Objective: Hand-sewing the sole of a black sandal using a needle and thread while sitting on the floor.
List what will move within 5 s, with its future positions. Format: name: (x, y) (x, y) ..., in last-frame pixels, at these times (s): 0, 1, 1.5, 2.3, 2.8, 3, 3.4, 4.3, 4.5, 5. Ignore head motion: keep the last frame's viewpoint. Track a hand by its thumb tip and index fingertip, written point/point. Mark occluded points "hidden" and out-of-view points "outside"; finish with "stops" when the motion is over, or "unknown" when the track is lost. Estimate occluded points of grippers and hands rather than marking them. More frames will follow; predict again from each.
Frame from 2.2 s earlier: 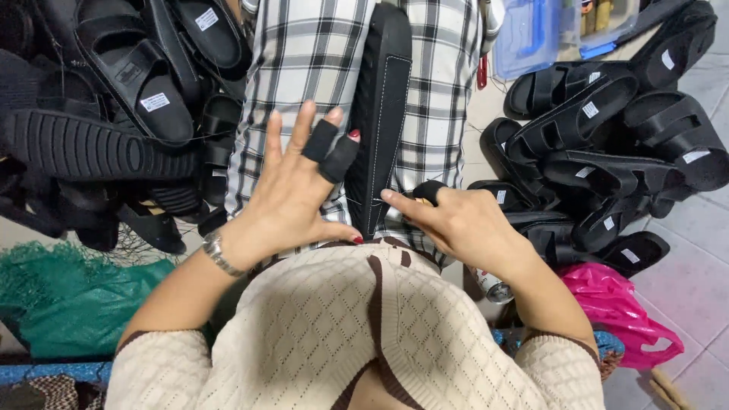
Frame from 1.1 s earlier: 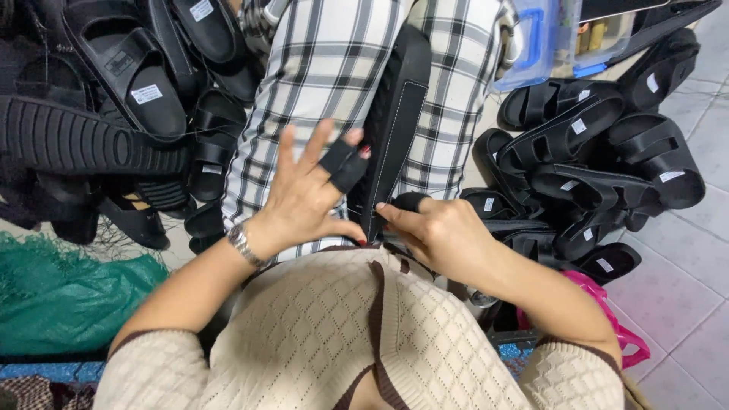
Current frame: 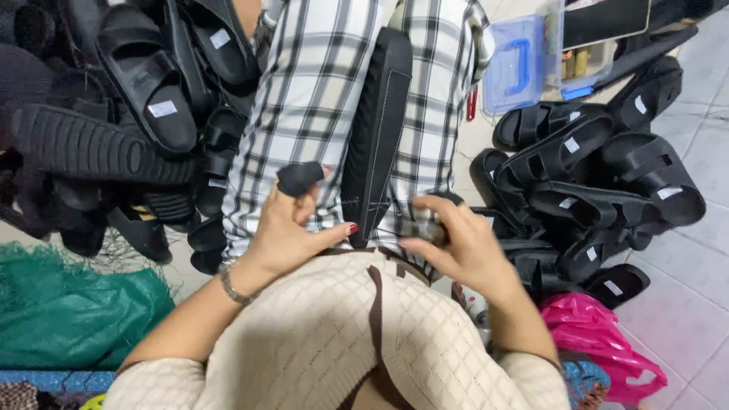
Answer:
wooden-handled sewing awl: (424, 230) (651, 200) (451, 203) (415, 202) (415, 198) (411, 203) (400, 197) (394, 199) (395, 197) (437, 240)
thin sewing thread: (364, 202) (369, 200) (381, 209) (358, 205) (364, 202) (363, 202) (361, 199) (355, 193) (363, 194) (371, 204)
left hand: (350, 229)/(325, 169) (234, 170)/(219, 142) (358, 223)/(340, 218) (335, 217)/(331, 120) (356, 232)/(369, 138) (360, 232)/(369, 140) (365, 222)/(358, 150) (342, 202)/(347, 186) (354, 204)/(352, 190) (357, 227)/(335, 179)
right hand: (410, 239)/(409, 201) (621, 181)/(643, 155) (430, 211)/(422, 218) (416, 217)/(391, 190) (421, 213)/(389, 187) (415, 222)/(391, 189) (393, 208)/(384, 189) (401, 209)/(384, 192) (398, 203)/(383, 188) (423, 242)/(419, 205)

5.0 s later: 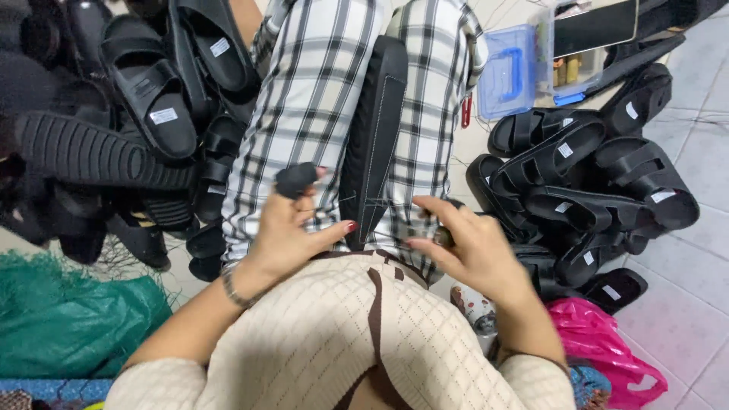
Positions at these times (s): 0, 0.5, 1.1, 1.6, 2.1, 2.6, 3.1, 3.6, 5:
black sandal with white stitching: (374, 141) (376, 138) (371, 134) (371, 134) (371, 134) (360, 139) (365, 127) (327, 142) (391, 139)
wooden-handled sewing awl: (431, 233) (417, 221) (589, 189) (426, 187) (408, 178) (371, 145) (373, 141) hidden (426, 182)
thin sewing thread: (364, 200) (380, 205) (360, 187) (374, 199) (367, 205) (321, 182) hidden hidden (375, 187)
left hand: (352, 224)/(329, 177) (372, 230)/(357, 160) (246, 167)/(243, 140) (345, 199)/(325, 190) (330, 236)/(299, 261) (108, 177)/(99, 183) unknown
right hand: (417, 236)/(412, 200) (418, 227)/(408, 223) (590, 171)/(591, 138) (402, 191)/(397, 198) (380, 163)/(379, 174) (346, 128)/(397, 57) (351, 138)/(398, 70) (502, 174)/(509, 154) (428, 197)/(401, 174)

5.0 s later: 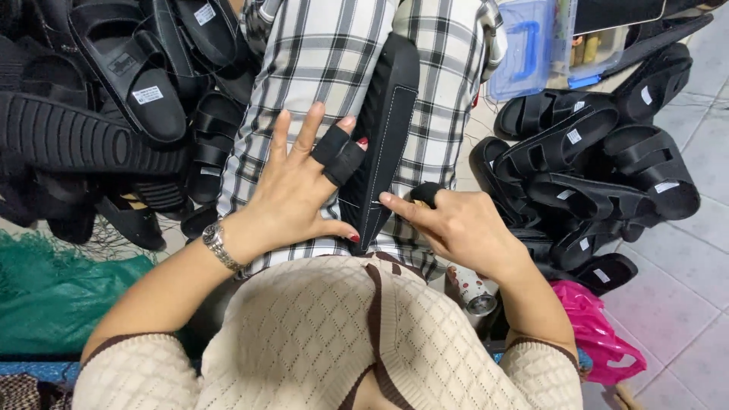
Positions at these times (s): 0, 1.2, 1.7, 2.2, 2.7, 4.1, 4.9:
wooden-handled sewing awl: (415, 204) (388, 208) (420, 225) (458, 246) (654, 228) (417, 206) (401, 204)
thin sewing thread: (359, 205) (357, 208) (377, 215) (390, 226) (363, 207) (356, 209) (357, 204)
left hand: (354, 239)/(363, 142) (335, 233)/(347, 216) (373, 236)/(353, 190) (374, 240)/(363, 168) (227, 171)/(210, 168) (292, 188)/(269, 95) (364, 237)/(374, 141)
right hand: (416, 219)/(387, 194) (395, 219)/(394, 209) (443, 249)/(416, 219) (429, 260)/(416, 263) (623, 192)/(649, 176) (417, 219)/(393, 196) (406, 221)/(384, 195)

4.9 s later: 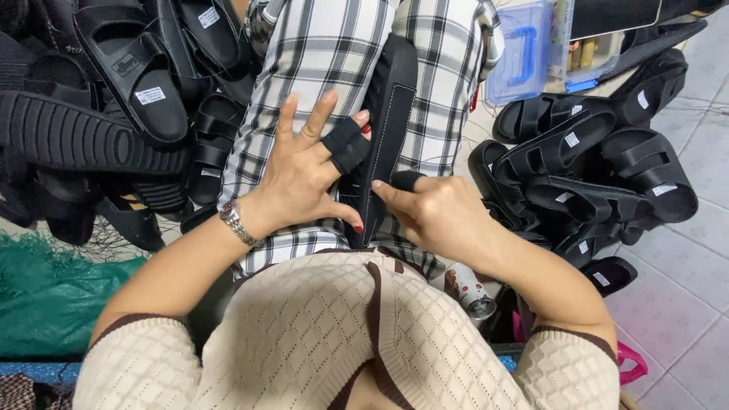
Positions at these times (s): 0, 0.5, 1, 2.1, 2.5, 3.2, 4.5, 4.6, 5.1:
wooden-handled sewing awl: (399, 191) (390, 191) (447, 235) (480, 197) (438, 196) (434, 201) (399, 176) (398, 184) (467, 233)
thin sewing thread: (356, 192) (357, 189) (362, 196) (369, 187) (384, 198) (355, 187) (370, 179) (370, 184) (375, 190)
left hand: (363, 226)/(373, 130) (341, 209)/(348, 195) (358, 226)/(339, 169) (304, 186)/(289, 184) (354, 203)/(334, 181) (199, 125)/(169, 140) (340, 216)/(350, 203) (347, 207)/(357, 186) (373, 220)/(349, 149)
right hand: (405, 208)/(382, 183) (397, 202)/(396, 193) (427, 239)/(419, 198) (462, 191)/(470, 147) (409, 198)/(407, 201) (439, 203)/(418, 170) (412, 194)/(403, 177) (409, 195)/(402, 181) (453, 239)/(438, 199)

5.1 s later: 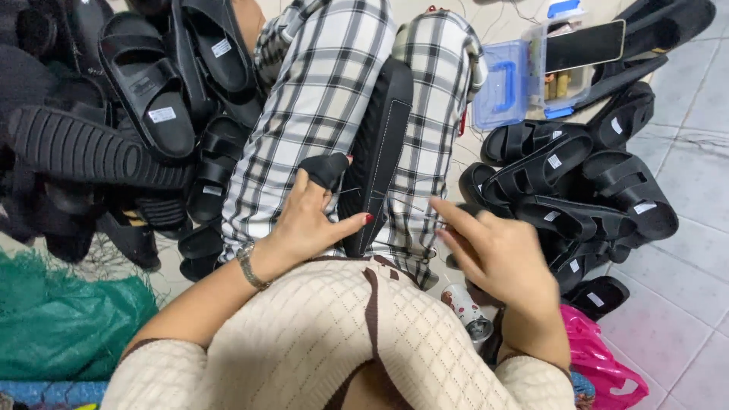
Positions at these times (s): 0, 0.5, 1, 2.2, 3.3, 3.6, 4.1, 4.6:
wooden-handled sewing awl: (456, 230) (440, 206) (427, 208) (427, 193) (396, 163) (409, 161) (416, 150) (429, 158)
thin sewing thread: (371, 196) (386, 192) (387, 204) (369, 180) (359, 174) (334, 169) (148, 167) (340, 148)
left hand: (370, 226)/(348, 161) (386, 227)/(356, 161) (381, 212)/(349, 181) (327, 198)/(333, 202) (342, 201)/(319, 221) (264, 198)/(272, 180) unknown
right hand: (443, 237)/(428, 200) (397, 212)/(399, 204) (423, 211)/(418, 208) (398, 196)/(397, 194) (376, 151)/(377, 162) (386, 148)/(385, 158) (389, 136)/(388, 149) (405, 147)/(400, 147)

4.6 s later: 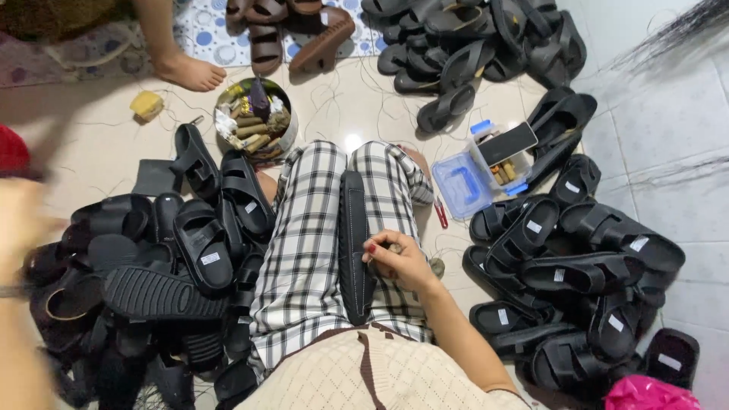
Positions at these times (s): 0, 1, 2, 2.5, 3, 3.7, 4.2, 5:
black sandal with white stitching: (355, 247) (347, 222) (342, 220) (338, 218) (335, 217) (332, 215) (332, 215) (337, 232)
wooden-handled sewing awl: (392, 248) (375, 238) (361, 249) (371, 244) (371, 243) (352, 246) (350, 229) (383, 243)
thin sewing thread: (330, 253) (336, 245) hidden hidden hidden (328, 255) (334, 253) (344, 249)
right hand: (373, 244)/(371, 245) (378, 248)/(355, 233) (366, 259)/(349, 245) (376, 256)/(353, 240) (379, 254)/(354, 243) (354, 249)/(359, 245) (351, 238)/(352, 229) (366, 259)/(367, 255)

